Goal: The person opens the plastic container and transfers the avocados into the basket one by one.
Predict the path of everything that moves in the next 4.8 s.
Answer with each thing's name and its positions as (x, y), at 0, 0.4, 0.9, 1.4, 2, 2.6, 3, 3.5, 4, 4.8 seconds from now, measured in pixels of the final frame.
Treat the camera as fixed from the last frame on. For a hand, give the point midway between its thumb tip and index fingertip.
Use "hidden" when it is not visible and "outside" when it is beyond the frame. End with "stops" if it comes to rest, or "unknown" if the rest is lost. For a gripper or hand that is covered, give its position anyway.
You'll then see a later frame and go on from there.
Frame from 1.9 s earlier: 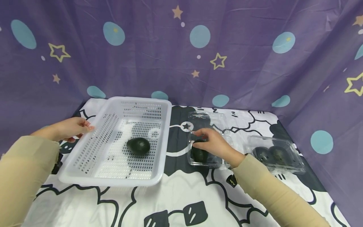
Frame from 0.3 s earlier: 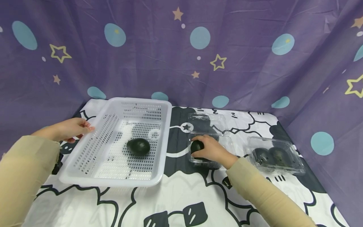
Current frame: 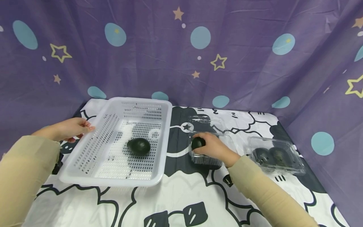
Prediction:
dark green avocado: (199, 145) (199, 141) (199, 131) (200, 121) (194, 108) (176, 107) (164, 112) (148, 127) (137, 131) (130, 134)
clear plastic clamshell container: (209, 141) (210, 141) (210, 138) (209, 136) stops
right hand: (189, 144) (190, 139) (190, 128) (191, 117) (185, 103) (166, 101) (154, 106) (138, 121) (126, 128) (119, 128)

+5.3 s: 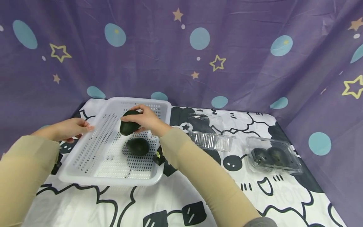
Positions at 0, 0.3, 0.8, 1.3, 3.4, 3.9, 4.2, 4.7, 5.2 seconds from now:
dark green avocado: (130, 123) (135, 120) (138, 123) (142, 129) (139, 134) stops
right hand: (122, 114) (128, 111) (132, 115) (135, 121) (128, 105) (152, 129) (171, 139) (210, 156) (246, 160)

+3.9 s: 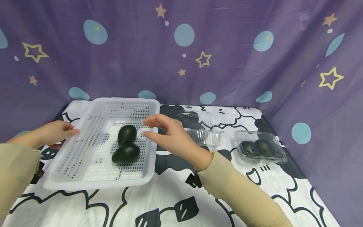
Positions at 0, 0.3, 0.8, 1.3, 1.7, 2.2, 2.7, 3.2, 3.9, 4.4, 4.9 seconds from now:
right hand: (139, 128) (160, 137) (200, 152) (234, 153) (249, 150) (253, 152) (257, 153) (255, 153) (251, 153) stops

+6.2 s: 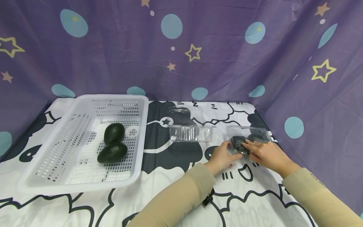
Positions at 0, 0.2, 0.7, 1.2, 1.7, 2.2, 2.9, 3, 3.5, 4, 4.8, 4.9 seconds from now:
clear plastic clamshell container: (250, 142) (250, 142) (250, 142) (250, 141) (250, 141) (249, 140) (250, 140) (250, 140) (250, 139) (250, 137) (250, 133) (250, 133)
right hand: (242, 149) (242, 149) (243, 148) (243, 148) (252, 145) (256, 144) (258, 142) (258, 141) (262, 133) (267, 120) (265, 107) (264, 106)

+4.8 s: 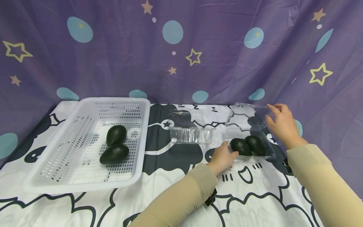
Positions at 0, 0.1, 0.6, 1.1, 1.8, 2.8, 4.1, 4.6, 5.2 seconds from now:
clear plastic clamshell container: (250, 136) (250, 136) (249, 134) (247, 134) (246, 135) (246, 137) (242, 139) stops
left hand: (228, 146) (228, 146) (228, 147) (228, 147) (228, 147) (227, 146) (222, 137) (202, 129) (174, 123)
right hand: (264, 110) (262, 109) (257, 104) (256, 106) (253, 117) (245, 124) (247, 137) (244, 141) (242, 143)

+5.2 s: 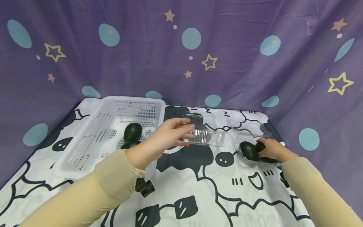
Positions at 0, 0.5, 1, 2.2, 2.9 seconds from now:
dark green avocado: (264, 151) (266, 151) (266, 140) (226, 117) (194, 113)
left hand: (188, 123) (161, 118) (144, 115) (102, 108) (82, 114)
right hand: (254, 149) (255, 149) (255, 134) (215, 110) (182, 105)

